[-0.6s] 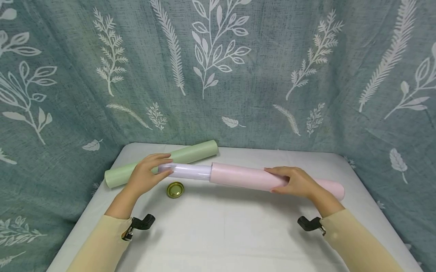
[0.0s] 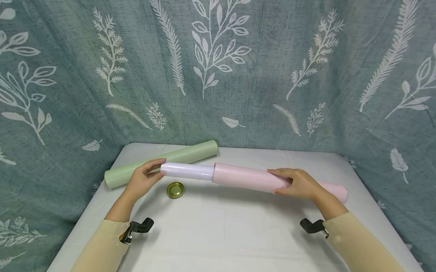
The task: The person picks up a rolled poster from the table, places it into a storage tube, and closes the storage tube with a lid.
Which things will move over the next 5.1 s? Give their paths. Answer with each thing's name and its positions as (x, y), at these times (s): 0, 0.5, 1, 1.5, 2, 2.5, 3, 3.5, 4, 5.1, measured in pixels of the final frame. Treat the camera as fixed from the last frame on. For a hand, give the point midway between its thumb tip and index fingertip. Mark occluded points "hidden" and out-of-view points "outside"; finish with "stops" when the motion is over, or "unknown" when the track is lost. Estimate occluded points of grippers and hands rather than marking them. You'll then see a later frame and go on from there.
white rolled poster: (187, 172) (189, 172) (192, 171) (195, 172) (199, 175) (203, 176) (205, 177) (207, 178) hidden hidden
left hand: (173, 165) (174, 164) (181, 164) (189, 167) (198, 171) (205, 173) (209, 174) (212, 176) (213, 177) (186, 179)

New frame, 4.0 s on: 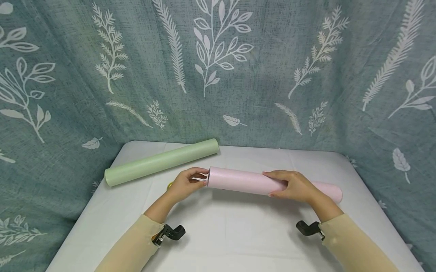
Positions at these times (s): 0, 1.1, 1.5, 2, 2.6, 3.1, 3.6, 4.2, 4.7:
gold round lid: (170, 186) (170, 186) (170, 186) (177, 188) (176, 189) (178, 188) (185, 183) (190, 179) (197, 176)
left hand: (214, 176) (186, 178) (185, 180) (186, 184) (186, 186) (189, 185) (193, 181) (199, 176) (205, 174)

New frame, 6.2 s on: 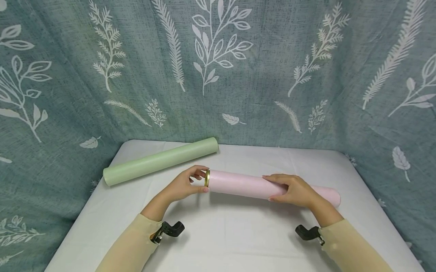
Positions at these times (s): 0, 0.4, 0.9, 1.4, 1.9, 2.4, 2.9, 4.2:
pink storage tube: (273, 189) (273, 190) (272, 188) (273, 187) (273, 188) (273, 188) (276, 185) (290, 166)
gold round lid: (207, 178) (207, 180) (207, 180) (207, 179) (207, 180) (207, 179) (208, 177) (227, 154)
left hand: (215, 177) (214, 178) (215, 178) (216, 178) (216, 178) (216, 177) (215, 176) (198, 179)
right hand: (269, 187) (268, 187) (268, 187) (269, 186) (269, 187) (268, 186) (271, 183) (281, 163)

